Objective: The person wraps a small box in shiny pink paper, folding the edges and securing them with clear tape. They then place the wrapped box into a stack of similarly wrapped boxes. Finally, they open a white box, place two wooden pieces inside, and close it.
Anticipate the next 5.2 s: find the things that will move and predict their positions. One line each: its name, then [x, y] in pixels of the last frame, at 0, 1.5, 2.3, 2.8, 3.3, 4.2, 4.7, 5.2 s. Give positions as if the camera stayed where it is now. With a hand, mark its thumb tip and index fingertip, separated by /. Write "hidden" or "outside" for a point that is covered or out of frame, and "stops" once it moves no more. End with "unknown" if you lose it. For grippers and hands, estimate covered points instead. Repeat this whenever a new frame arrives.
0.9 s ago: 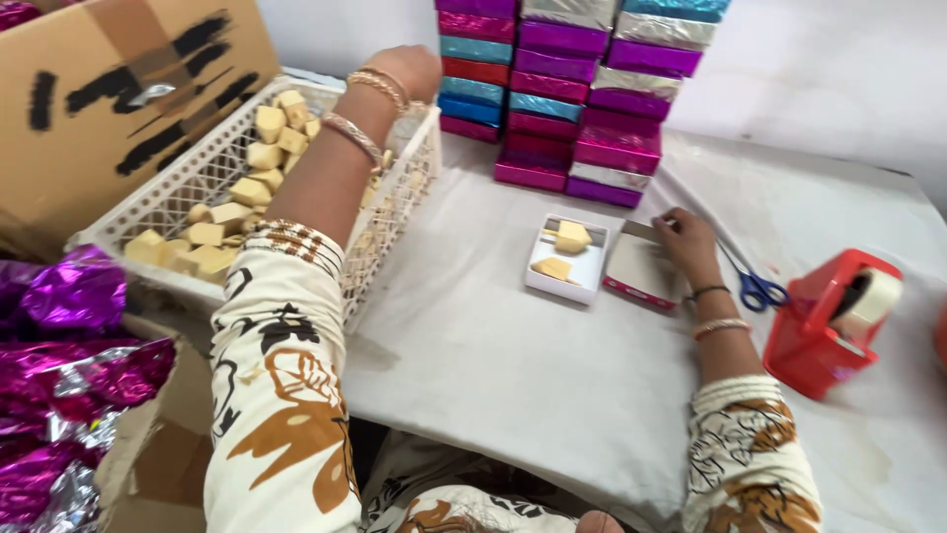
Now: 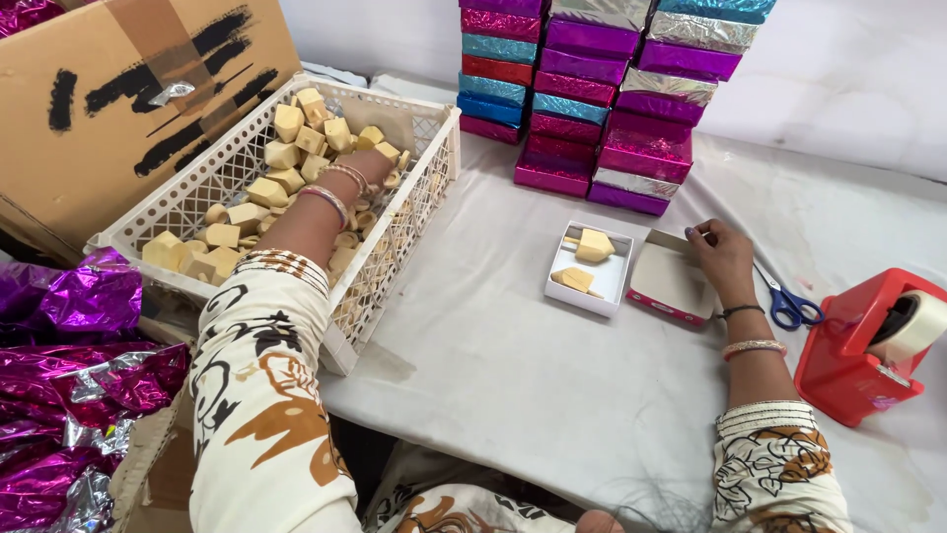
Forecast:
small round wooden cup piece: hidden [622, 202] [620, 212] [622, 218] [621, 241] hidden hidden [608, 275]
white printed box lid with pink sides: [670, 277] [670, 277] [670, 277] [670, 277] [670, 277] [670, 277] [671, 277] [669, 233]
left hand: [379, 186]/[383, 178] [624, 223]/[638, 193] [619, 229]/[629, 201] [626, 238]/[639, 203] [626, 254]/[638, 211] [603, 281]/[617, 253] [602, 278]/[619, 255] [628, 214]/[623, 186]
right hand: [688, 231]/[696, 234] [637, 213]/[638, 203] [622, 231]/[635, 203] [640, 218]/[638, 206] [626, 235]/[628, 229] [676, 243]/[682, 238] [649, 312]/[656, 296] [685, 249]/[685, 242]

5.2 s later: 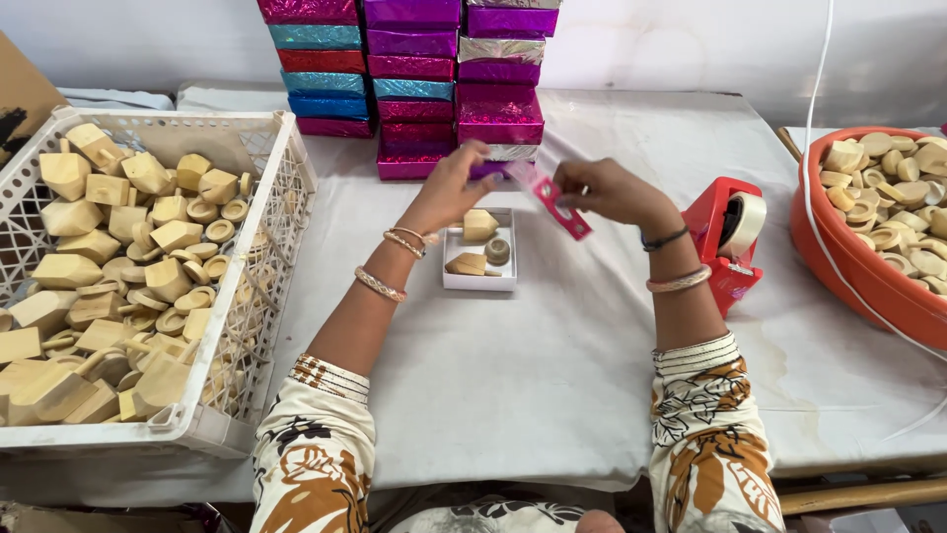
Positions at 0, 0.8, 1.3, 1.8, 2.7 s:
white printed box lid with pink sides: [545, 195] [486, 188] [484, 225] [487, 233] [486, 235]
left hand: [501, 183]/[488, 155] [458, 166]/[464, 163] [469, 187]/[473, 188] [483, 206]/[475, 198] [441, 148]/[422, 120]
right hand: [560, 205]/[558, 197] [531, 173]/[522, 170] [508, 213]/[517, 197] [506, 218]/[513, 195] [551, 160]/[550, 147]

